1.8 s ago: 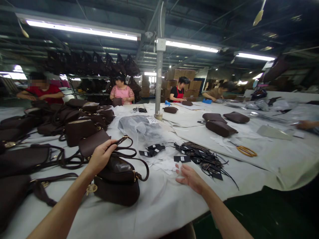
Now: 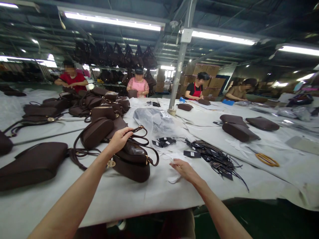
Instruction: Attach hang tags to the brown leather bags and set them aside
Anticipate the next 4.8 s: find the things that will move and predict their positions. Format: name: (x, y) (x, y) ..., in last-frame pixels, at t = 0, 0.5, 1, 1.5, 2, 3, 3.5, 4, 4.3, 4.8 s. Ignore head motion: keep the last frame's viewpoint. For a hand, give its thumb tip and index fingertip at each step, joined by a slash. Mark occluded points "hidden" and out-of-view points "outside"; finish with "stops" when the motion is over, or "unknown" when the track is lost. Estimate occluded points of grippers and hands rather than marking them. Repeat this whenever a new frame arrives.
brown leather bag with strap: (132, 161) (132, 162) (132, 161) (130, 164) (124, 165) (118, 167) (117, 166) (119, 165) (121, 165) (126, 165)
white serrated paper strip: (173, 177) (173, 177) (174, 178) (176, 167) (143, 156) (116, 166) (121, 152) (128, 145) (129, 143) (124, 145)
thin white paper strip: hidden hidden (171, 181) (168, 177) (152, 166) (129, 172) stops
left hand: (133, 133)/(136, 132) (133, 133)/(135, 132) (133, 133)/(136, 132) (132, 133)/(136, 133) (129, 129)/(130, 131) (128, 126)/(128, 131) (129, 131)/(135, 132) (132, 134)/(139, 127) (132, 132)/(132, 122) (134, 130)/(133, 136)
right hand: (172, 164)/(170, 168) (175, 178)/(173, 170) (177, 173)/(172, 170) (174, 165)/(171, 163) (141, 155)/(145, 159) (125, 159)/(122, 150) (120, 143)/(126, 139) (134, 131)/(131, 135) (133, 129)/(129, 134) (126, 141)/(131, 140)

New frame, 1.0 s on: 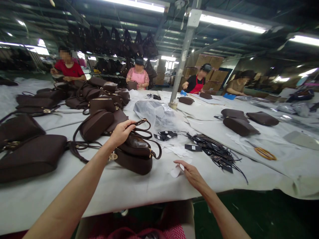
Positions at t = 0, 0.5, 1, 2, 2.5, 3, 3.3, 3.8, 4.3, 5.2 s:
brown leather bag with strap: (135, 155) (133, 158) (126, 158) (121, 161) (120, 160) (122, 159) (123, 159) (129, 158) (126, 158) (130, 157)
white serrated paper strip: (177, 171) (180, 161) (148, 150) (120, 161) (124, 146) (131, 139) (132, 136) (128, 138) (134, 128) (136, 126)
thin white paper strip: (174, 174) (173, 171) (160, 162) (139, 170) stops
left hand: (135, 126)/(138, 126) (134, 126)/(138, 126) (131, 122)/(132, 124) (130, 119)/(130, 124) (132, 124)/(137, 125) (134, 127)/(142, 120) (134, 126)/(134, 114) (137, 123)/(135, 129) (137, 125)/(136, 128) (137, 129)/(141, 124)
right hand: (179, 166)/(174, 163) (178, 159)/(173, 157) (145, 149)/(149, 153) (130, 153)/(125, 143) (122, 137)/(128, 132) (137, 124)/(133, 128) (136, 121)/(131, 127) (129, 134)/(133, 133) (134, 123)/(135, 130) (133, 124)/(141, 124)

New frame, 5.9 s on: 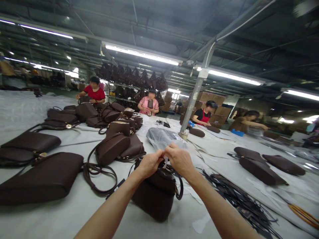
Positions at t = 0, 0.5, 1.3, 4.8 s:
brown leather bag with strap: (156, 195) (156, 193) (155, 193) (166, 192)
white serrated paper strip: (165, 155) (170, 145) (163, 154) hidden
left hand: (162, 159)/(163, 161) (169, 159)/(164, 161) (160, 148)/(161, 148) (156, 189)/(154, 185)
right hand: (167, 152)/(166, 156) (170, 136)/(169, 139) (163, 159)/(166, 161) (157, 171)/(156, 171)

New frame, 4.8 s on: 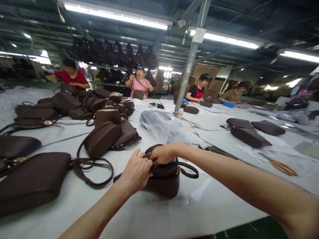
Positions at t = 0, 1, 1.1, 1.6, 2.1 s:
brown leather bag with strap: (162, 177) (164, 177) (162, 177) (161, 189) (163, 189)
left hand: (152, 175)/(149, 172) (150, 150)/(156, 151) (147, 149)/(154, 148) (146, 150)/(151, 150) (146, 157)/(150, 159)
right hand: (151, 157)/(151, 157) (175, 180)/(172, 147) (174, 179)/(173, 150) (176, 187)/(174, 176) (178, 189)/(177, 182)

